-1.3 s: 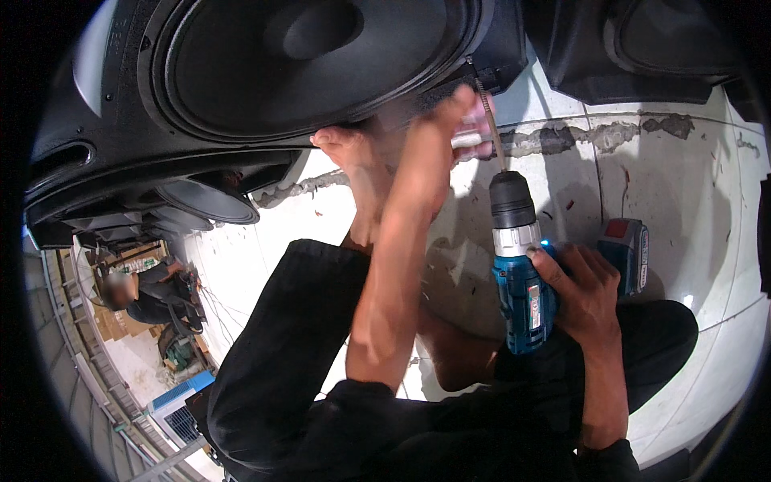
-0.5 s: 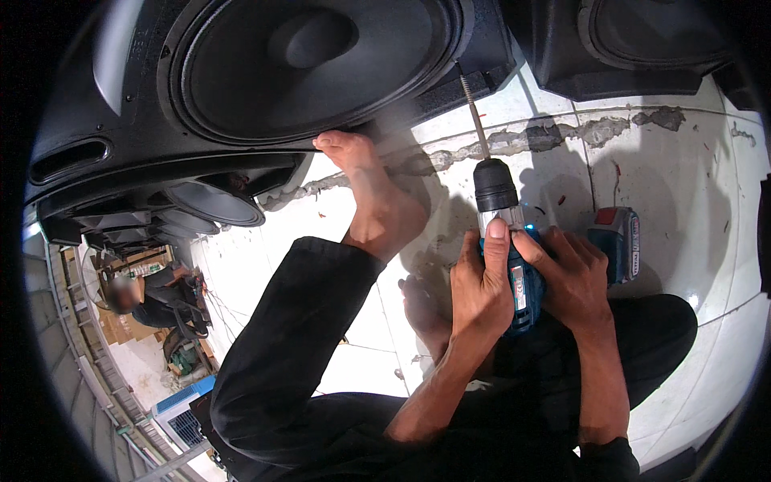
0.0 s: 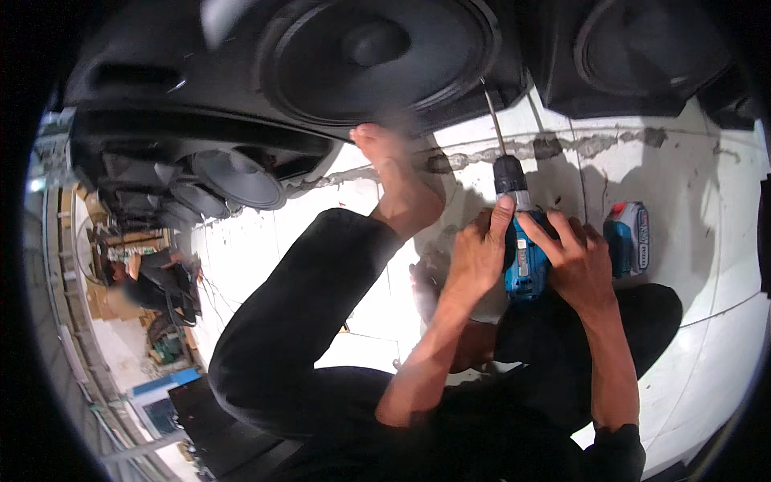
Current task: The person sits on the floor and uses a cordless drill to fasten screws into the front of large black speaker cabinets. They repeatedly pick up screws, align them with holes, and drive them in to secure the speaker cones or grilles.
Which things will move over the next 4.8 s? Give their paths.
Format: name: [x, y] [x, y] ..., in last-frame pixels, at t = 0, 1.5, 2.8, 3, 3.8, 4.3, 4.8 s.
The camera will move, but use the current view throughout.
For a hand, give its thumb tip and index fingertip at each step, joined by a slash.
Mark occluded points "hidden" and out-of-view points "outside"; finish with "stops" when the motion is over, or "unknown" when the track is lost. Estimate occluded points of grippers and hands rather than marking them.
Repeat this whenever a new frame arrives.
blue cordless drill: [520, 235] [459, 396] [430, 394] [448, 387] [418, 352] [414, 346] [411, 354]
small black screw: hidden hidden [270, 236] [266, 221] [287, 95] [288, 83] [287, 83]
left hand: [500, 202]/[495, 224] [326, 314]/[323, 314] [259, 234]/[276, 240] [256, 215]/[273, 225] [279, 100]/[304, 90] [280, 91]/[306, 79] [276, 91]/[301, 67]
right hand: [557, 248]/[526, 219] [429, 415]/[455, 348] [395, 409]/[411, 371] [406, 399]/[429, 363] [411, 337]/[431, 312] [446, 320]/[416, 305] [409, 321]/[425, 306]

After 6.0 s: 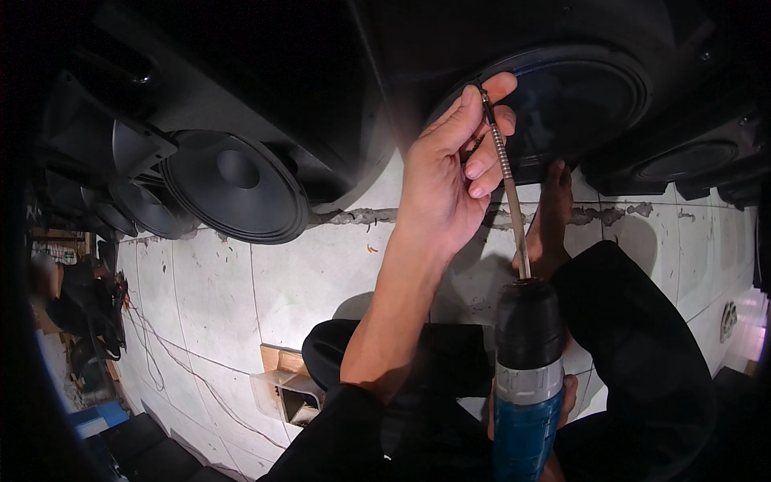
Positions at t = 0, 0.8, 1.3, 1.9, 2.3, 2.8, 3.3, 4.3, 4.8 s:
blue cordless drill: [528, 407] [525, 398] [515, 392] [513, 391] [496, 383] [536, 408] [548, 412] [524, 403] [491, 340]
small black screw: hidden hidden hidden hidden hidden hidden [428, 243] [433, 252] [461, 182]
left hand: [458, 89]/[507, 86] [463, 96]/[511, 93] [483, 388]/[512, 323] [500, 426]/[533, 341] [475, 385]/[508, 334] [431, 269]/[440, 258] [417, 234]/[431, 228] [440, 238]/[437, 247] [458, 180]/[472, 187]
right hand: [541, 380]/[510, 365] [531, 375]/[513, 360] [498, 406]/[510, 358] [486, 410]/[524, 365] [491, 384]/[524, 364] [511, 411]/[531, 399] [507, 422]/[556, 389] [510, 410]/[540, 377] [511, 344]/[499, 332]

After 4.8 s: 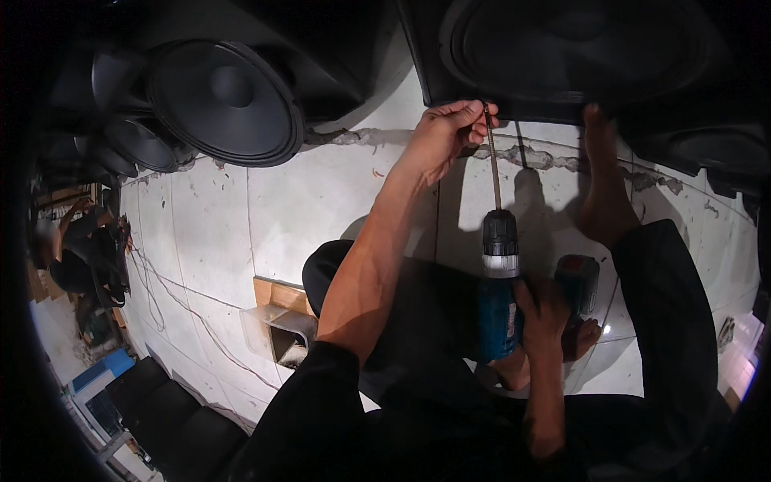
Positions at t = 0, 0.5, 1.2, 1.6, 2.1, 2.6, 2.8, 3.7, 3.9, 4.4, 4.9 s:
small black screw: [485, 105] [487, 106] [483, 89] [482, 90] [482, 90] [485, 89] [483, 87] [485, 88] [486, 89] [493, 95] [496, 85]
left hand: [482, 101]/[497, 113] [477, 93]/[495, 100] [472, 87]/[494, 95] [475, 88]/[492, 95] [475, 92]/[489, 96] [477, 88]/[492, 93] [474, 88]/[492, 93] [477, 86]/[494, 94] [477, 86]/[496, 95] [471, 137]/[482, 166] [513, 304]/[498, 296]
right hand: [522, 300]/[511, 285] [519, 289]/[510, 272] [511, 277]/[516, 267] [511, 278]/[516, 268] [516, 280]/[520, 269] [518, 277]/[520, 269] [516, 276]/[518, 269] [515, 275]/[513, 269] [513, 274]/[512, 268] [517, 273]/[523, 265] [529, 271]/[529, 270]

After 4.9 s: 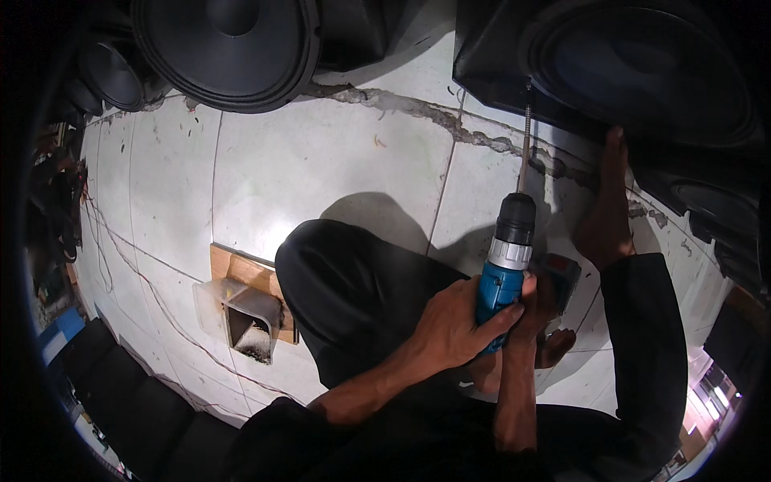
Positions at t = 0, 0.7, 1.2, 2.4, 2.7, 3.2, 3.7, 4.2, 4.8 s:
blue cordless drill: [502, 281] [504, 275] [505, 269] [539, 338] [557, 363] [561, 370] [503, 323] [494, 330] [492, 328]
small black screw: hidden hidden hidden hidden [513, 96] [523, 98] [529, 46] [529, 42] [528, 33]
left hand: [518, 313]/[492, 299] [520, 306]/[492, 299] [522, 297]/[497, 298] [457, 129]/[464, 119] [489, 70]/[495, 65] [504, 65]/[514, 63] [518, 30]/[552, 54] [514, 28]/[551, 57] [516, 22]/[551, 48]
right hand: [525, 277]/[521, 275] [517, 274]/[520, 269] [513, 269]/[522, 261] [516, 334]/[553, 314] [508, 360]/[551, 341] [511, 364]/[552, 342] [490, 318]/[495, 295] [500, 318]/[486, 301] [523, 313]/[494, 297]

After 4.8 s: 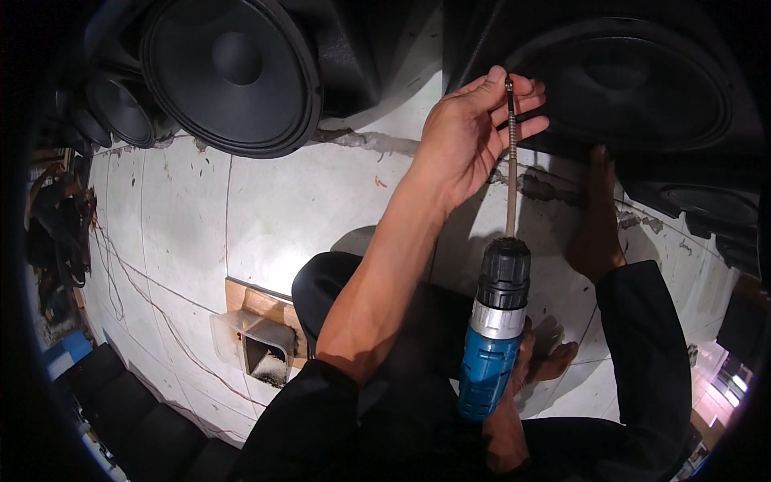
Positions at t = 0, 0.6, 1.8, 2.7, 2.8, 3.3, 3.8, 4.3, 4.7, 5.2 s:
blue cordless drill: [493, 346] [495, 341] [491, 342] [488, 338] [494, 344] [493, 337] [477, 318] [499, 476] hidden [613, 453]
clear plastic screw container: [257, 346] [257, 346] [257, 346] [257, 346] [257, 346] [257, 346] [257, 346] [257, 346] [252, 352] [248, 365]
left hand: [495, 69]/[528, 89] [494, 67]/[527, 89] [496, 66]/[530, 91] [499, 381]/[512, 340] [498, 382]/[510, 342] [496, 379]/[502, 334] [491, 372]/[482, 321] [346, 358]/[332, 308] [309, 341]/[299, 331] [289, 361]/[273, 354]
right hand: [520, 330]/[493, 318] [595, 157]/[566, 140] [518, 330]/[491, 319] [564, 217]/[598, 152] [575, 217]/[599, 156] [563, 217]/[604, 152] [488, 319]/[502, 302] [500, 406]/[516, 398] [664, 441]/[685, 434] [566, 359]/[593, 340]

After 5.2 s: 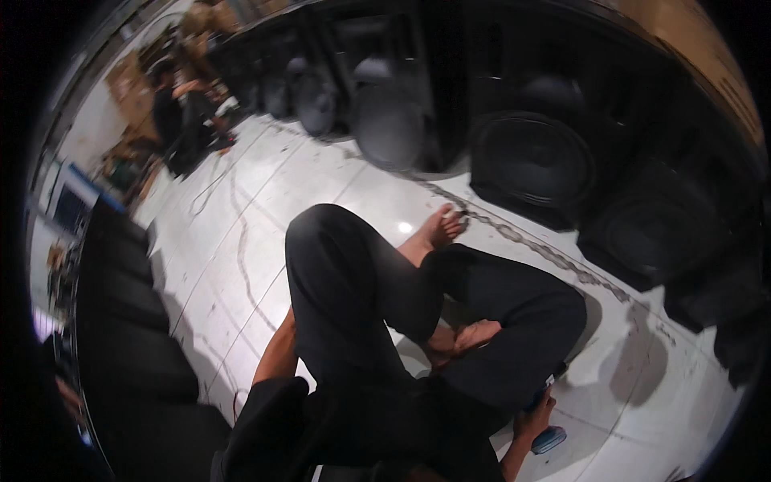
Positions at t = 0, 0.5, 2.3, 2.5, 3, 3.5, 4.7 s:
blue cordless drill: [545, 404] [526, 389] [377, 274] stops
clear plastic screw container: [298, 261] [287, 270] [278, 152] stops
small wooden board: [322, 252] [309, 257] [293, 154] stops
left hand: [318, 286]/[313, 275] [294, 299]/[293, 295] [301, 179]/[301, 179] [299, 183]/[299, 183] [295, 178]/[299, 178] [282, 159]/[288, 157] [378, 80]/[373, 100]
right hand: [524, 404]/[554, 388] [536, 378]/[547, 374] [472, 244]/[483, 248] [405, 164]/[417, 160] [394, 134]/[406, 133] [369, 125]/[384, 126] [397, 71]/[399, 94]

